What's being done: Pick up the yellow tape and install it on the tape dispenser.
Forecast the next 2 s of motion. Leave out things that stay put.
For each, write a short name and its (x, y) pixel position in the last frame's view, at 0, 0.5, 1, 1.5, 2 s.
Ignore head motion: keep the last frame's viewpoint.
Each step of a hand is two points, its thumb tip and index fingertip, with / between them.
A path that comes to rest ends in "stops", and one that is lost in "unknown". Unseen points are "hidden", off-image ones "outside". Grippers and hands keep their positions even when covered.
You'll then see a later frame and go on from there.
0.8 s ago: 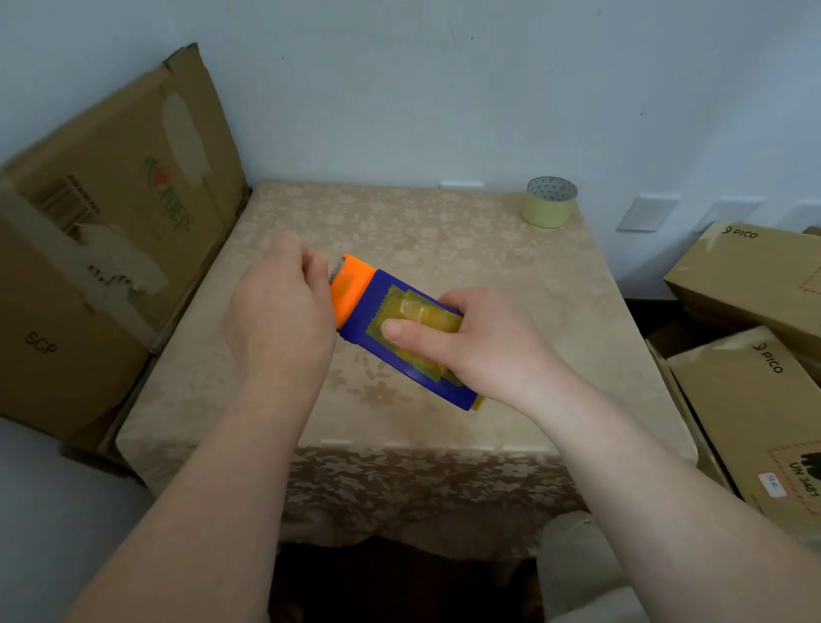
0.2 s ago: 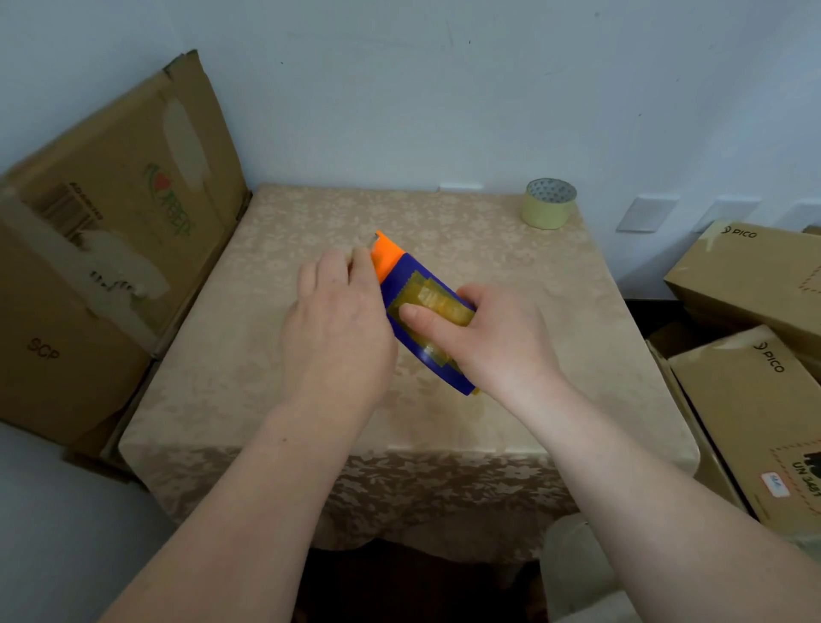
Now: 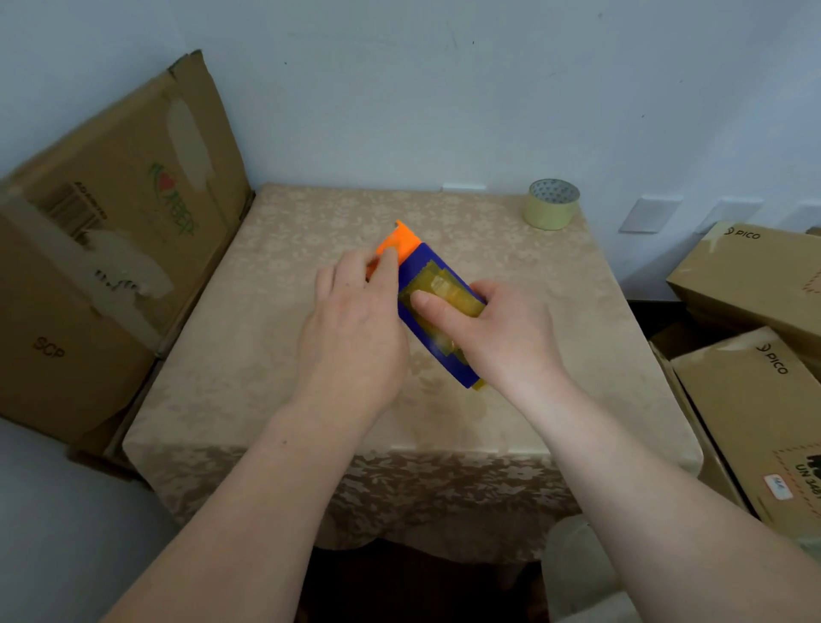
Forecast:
blue and orange tape dispenser with yellow tape roll: (431, 306) (446, 283) (421, 287) (427, 286) (442, 287)
left hand: (380, 298)/(391, 237) (410, 285)/(430, 292) (393, 283)/(406, 286) (386, 281)/(404, 287) (385, 286)/(401, 298)
right hand: (415, 289)/(450, 325) (492, 245)/(467, 269) (438, 283)/(438, 291) (445, 297)/(451, 299) (463, 293)/(472, 294)

